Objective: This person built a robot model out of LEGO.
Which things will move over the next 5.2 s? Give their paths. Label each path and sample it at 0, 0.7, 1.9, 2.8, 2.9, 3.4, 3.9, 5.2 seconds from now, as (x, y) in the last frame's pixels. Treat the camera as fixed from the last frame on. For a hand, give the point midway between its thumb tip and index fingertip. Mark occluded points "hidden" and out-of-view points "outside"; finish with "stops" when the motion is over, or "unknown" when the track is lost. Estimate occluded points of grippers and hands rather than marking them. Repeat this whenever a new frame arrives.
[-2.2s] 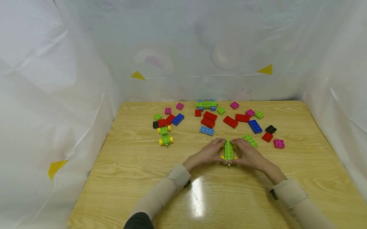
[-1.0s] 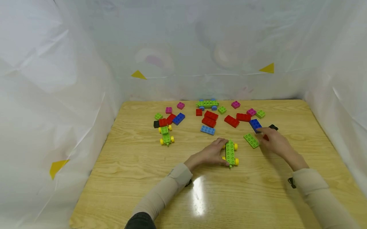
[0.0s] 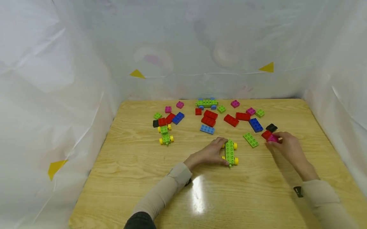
pink square LEGO brick: (273, 139) (236, 144) (231, 146) (231, 146) (231, 145) (231, 146) (230, 146) hidden
right hand: (273, 140) (238, 145) (231, 146) (231, 147) (231, 147) (231, 147) (244, 143) (251, 140)

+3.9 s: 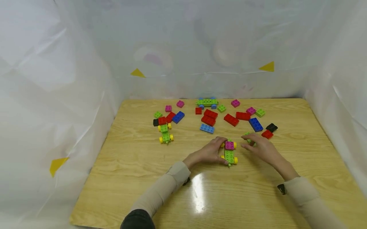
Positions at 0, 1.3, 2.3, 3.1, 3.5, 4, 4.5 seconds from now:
green rectangular LEGO plate: (249, 138) (250, 139) (246, 139) (231, 145) stops
right hand: (243, 142) (250, 140) (246, 140) (233, 145) stops

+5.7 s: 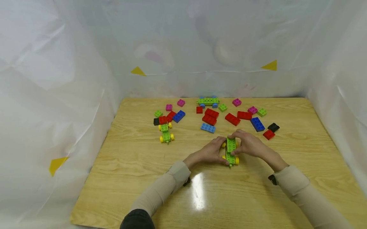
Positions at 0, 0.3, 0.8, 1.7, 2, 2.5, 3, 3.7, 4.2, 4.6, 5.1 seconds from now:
red square LEGO brick: (269, 134) (269, 134) (269, 134) (270, 133) (269, 134) (267, 135) (257, 132) (249, 132) (238, 135) (234, 138) (232, 138)
right hand: (232, 146) (232, 146) (232, 145) (266, 131) (268, 134) (267, 135) (258, 133) (250, 131) (239, 136) (235, 139) (233, 139)

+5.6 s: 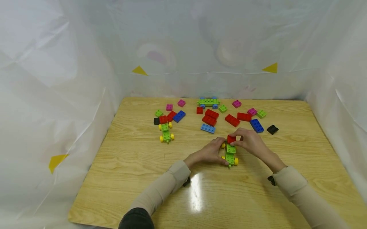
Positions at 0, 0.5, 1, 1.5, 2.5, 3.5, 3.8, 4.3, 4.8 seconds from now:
green LEGO car base with yellow wheels: (230, 156) (230, 157) (230, 157) (231, 157) (247, 151) (255, 147) stops
green rectangular LEGO plate: (231, 148) (231, 148) (231, 149) (232, 148) (250, 142) (256, 138) stops
red square LEGO brick: (231, 139) (231, 140) (231, 140) (232, 140) (251, 134) (256, 129) stops
left hand: (230, 152) (230, 152) (230, 152) (231, 151) (210, 132) (209, 128) (207, 131) (204, 134) (204, 134)
right hand: (231, 140) (232, 141) (231, 141) (232, 140) (251, 134) (257, 129) (257, 128) (258, 122) (238, 116)

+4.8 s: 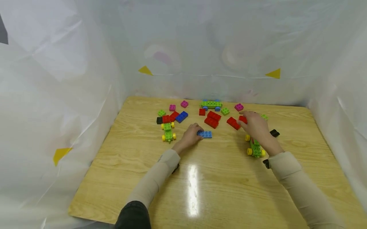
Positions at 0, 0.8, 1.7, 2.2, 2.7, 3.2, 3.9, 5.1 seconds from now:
light blue rectangular LEGO plate: (205, 134) (205, 135) (205, 136) (206, 137) (209, 140) (210, 144) (214, 148) (213, 148)
red rectangular LEGO brick: (233, 123) (231, 121) (232, 122) (230, 124) (220, 136) (221, 143) (225, 148) (223, 147)
left hand: (206, 135) (205, 135) (205, 137) (206, 138) (209, 141) (213, 145) (216, 148) (216, 148)
right hand: (241, 118) (230, 117) (234, 122) (232, 124) (220, 136) (219, 143) (223, 147) (220, 147)

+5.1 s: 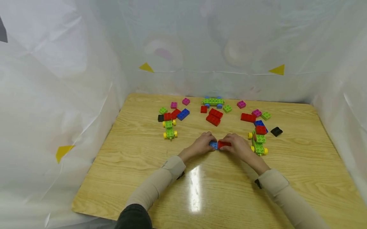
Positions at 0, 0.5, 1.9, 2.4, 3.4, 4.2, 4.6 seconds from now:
red rectangular LEGO brick: (213, 120) (213, 120) (213, 120) (213, 120) (210, 128) (211, 142) (211, 145)
left hand: (218, 146) (218, 146) (217, 146) (215, 133) (211, 126) (216, 142) (217, 145)

